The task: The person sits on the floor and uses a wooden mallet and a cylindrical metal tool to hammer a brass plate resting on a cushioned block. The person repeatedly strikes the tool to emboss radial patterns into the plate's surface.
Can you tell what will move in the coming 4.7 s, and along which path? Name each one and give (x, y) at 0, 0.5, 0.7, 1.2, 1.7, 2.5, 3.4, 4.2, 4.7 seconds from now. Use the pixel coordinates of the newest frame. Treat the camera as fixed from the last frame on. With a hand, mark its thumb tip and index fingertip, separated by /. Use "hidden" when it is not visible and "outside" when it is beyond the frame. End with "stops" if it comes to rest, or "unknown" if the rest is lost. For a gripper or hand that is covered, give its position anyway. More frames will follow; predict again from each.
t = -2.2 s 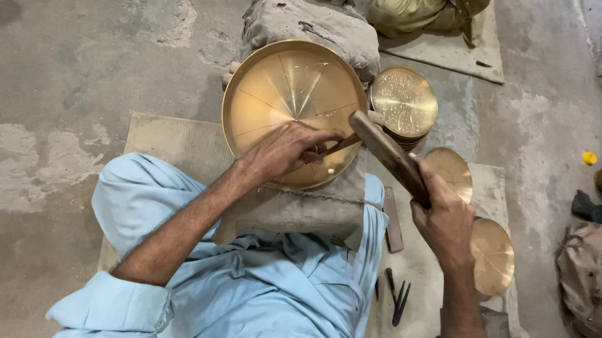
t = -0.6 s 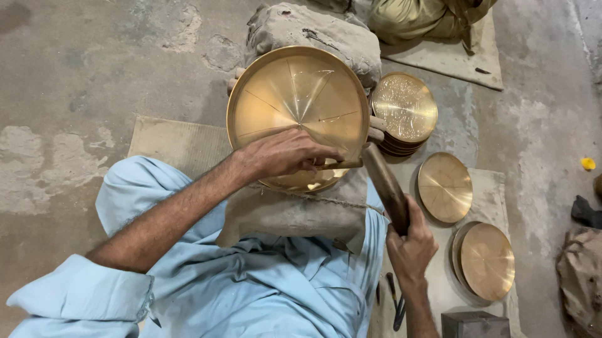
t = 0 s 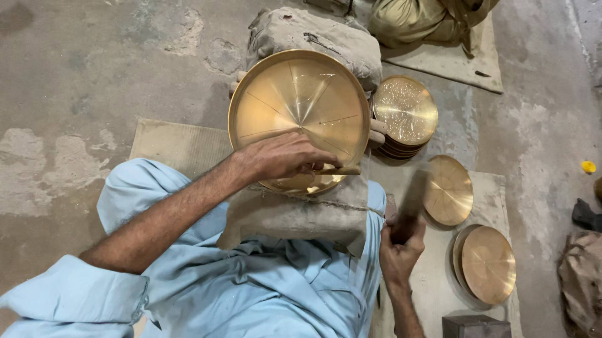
wooden mallet: (410, 205) (403, 212) (382, 204) (379, 205) (380, 210) (371, 140) (431, 163) (392, 198) (398, 182)
cylindrical metal chisel: (338, 171) (336, 176) (336, 175) (333, 177) (331, 174) (290, 118) (339, 150) (349, 172) (337, 148)
left hand: (316, 166)/(344, 159) (314, 168)/(336, 167) (315, 168)/(338, 167) (310, 174)/(332, 169) (307, 168)/(330, 166) (289, 144)/(290, 107) (326, 167)/(345, 139) (324, 178)/(356, 164) (320, 167)/(337, 138)
right hand: (391, 222)/(401, 216) (385, 226)/(394, 221) (381, 236)/(392, 216) (380, 234)/(391, 217) (379, 243)/(392, 223) (351, 165)/(362, 143) (380, 199)/(393, 187) (394, 229)/(410, 199) (396, 217)/(415, 185)

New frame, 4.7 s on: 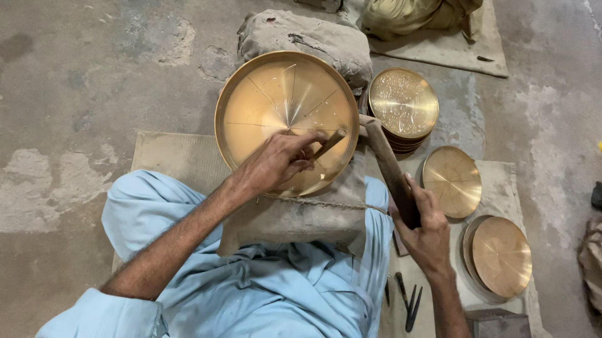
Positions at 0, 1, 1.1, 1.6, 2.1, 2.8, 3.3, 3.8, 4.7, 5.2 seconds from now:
wooden mallet: (393, 175) (385, 164) (391, 160) (388, 162) (401, 160) (380, 174) (378, 180) (374, 185) (402, 186) (389, 194)
cylindrical metal chisel: (327, 146) (328, 147) (327, 147) (325, 149) (325, 153) (324, 158) (324, 160) (321, 164) (319, 169) (319, 171)
left hand: (312, 166)/(326, 135) (310, 169)/(326, 139) (308, 169)/(326, 142) (306, 170)/(324, 142) (304, 173)/(323, 146) (301, 177)/(324, 150) (299, 179)/(320, 151) (297, 181)/(318, 156) (297, 182)/(317, 158) (296, 190)/(315, 164)
right hand: (394, 210)/(409, 176) (408, 204)/(405, 158) (412, 199)/(415, 153) (410, 199)/(411, 158) (399, 200)/(419, 159) (402, 213)/(404, 173) (399, 217)/(400, 179) (393, 223)/(394, 185) (390, 216)/(410, 186) (389, 226)/(402, 195)

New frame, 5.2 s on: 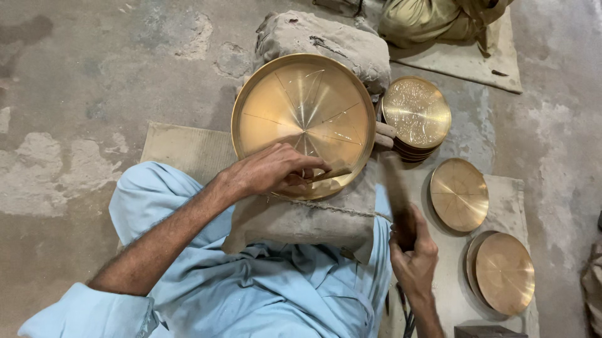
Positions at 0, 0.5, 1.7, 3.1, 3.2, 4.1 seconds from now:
wooden mallet: (399, 202) (394, 218) (398, 221) (425, 179) (389, 190) (382, 195)
cylindrical metal chisel: (330, 175) (330, 183) (345, 179) (337, 157) (335, 159) (319, 157)
left hand: (306, 191)/(326, 167) (303, 196)/(328, 172) (320, 182)/(347, 169) (312, 174)/(332, 153) (310, 176)/(333, 153) (300, 176)/(315, 154)
right hand: (396, 234)/(412, 204) (389, 242)/(407, 216) (383, 255)/(409, 219) (409, 215)/(435, 176) (403, 231)/(410, 186) (388, 231)/(399, 191)

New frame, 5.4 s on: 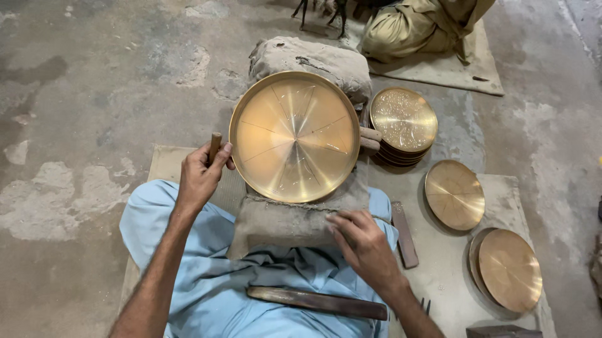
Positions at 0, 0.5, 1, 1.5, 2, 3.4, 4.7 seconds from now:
wooden mallet: (318, 302) (318, 302) (318, 302) (318, 302) (318, 302) (415, 234) (414, 169)
cylindrical metal chisel: (214, 150) (240, 173) (223, 163) (226, 189) (208, 173) (324, 153) (335, 163)
large rimmed brass plate: (294, 137) (307, 142) (311, 156) (303, 157) (294, 154) stops
left hand: (228, 146)/(230, 158) (257, 176)/(250, 187) (238, 161)/(234, 175) (242, 190)/(239, 197) (220, 172)/(219, 177) (312, 172)/(325, 145) (315, 177)/(335, 155)
right hand: (334, 234)/(332, 221) (321, 225)/(326, 219) (369, 195)/(373, 197) (361, 175)/(360, 177) (361, 203)/(361, 207) (365, 257)/(372, 253) (405, 209)/(419, 178)

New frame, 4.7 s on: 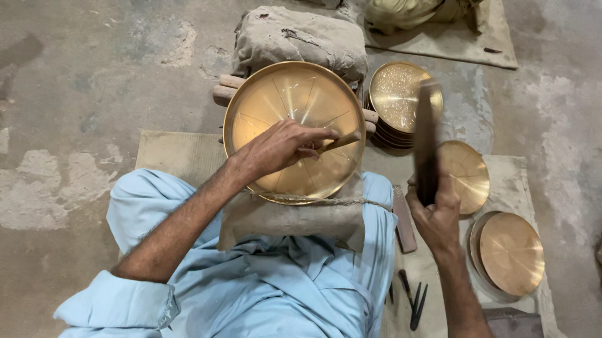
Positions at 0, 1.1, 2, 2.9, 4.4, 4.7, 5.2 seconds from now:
wooden mallet: (426, 146) (389, 157) (415, 138) (377, 142) (395, 130) (369, 142) (421, 97)
cylindrical metal chisel: (340, 142) (336, 140) (329, 136) (324, 136) (314, 137) stops
left hand: (319, 157)/(340, 133) (315, 156)/(334, 130) (304, 152)/(325, 128) (308, 157)/(320, 125) (303, 159)/(310, 126) (301, 159)/(309, 127) (301, 162)/(308, 130)
right hand: (412, 187)/(428, 155) (414, 195)/(415, 159) (407, 175)/(423, 143) (411, 182)/(403, 139) (406, 171)/(408, 122) (412, 177)/(396, 132) (404, 161)/(424, 124)

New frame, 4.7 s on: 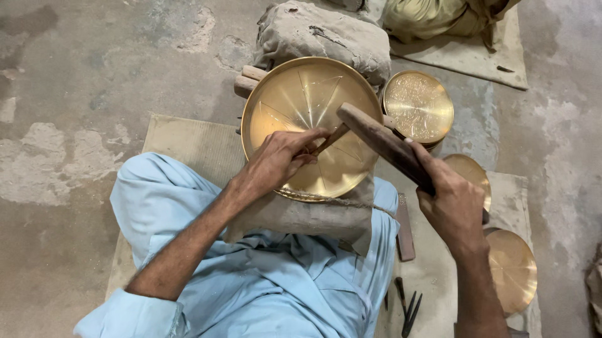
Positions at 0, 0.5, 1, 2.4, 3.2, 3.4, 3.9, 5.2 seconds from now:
wooden mallet: (390, 150) (454, 112) (436, 117) (383, 154) (384, 156) (381, 160) (394, 153) (420, 164)
cylindrical metal chisel: (330, 140) (329, 140) (330, 141) (324, 149) (325, 151) (323, 151) (324, 150) (324, 163)
left hand: (314, 159)/(328, 128) (314, 162)/(326, 131) (313, 163)/(326, 133) (312, 167)/(324, 136) (309, 171)/(324, 139) (308, 172)/(322, 139) (307, 172)/(321, 140) (308, 182)/(323, 157)
right hand: (423, 189)/(414, 142) (420, 172)/(445, 137) (415, 175)/(435, 137) (420, 195)/(412, 150) (418, 196)/(412, 153) (414, 201)/(408, 158) (410, 199)/(410, 157) (404, 207)/(424, 170)

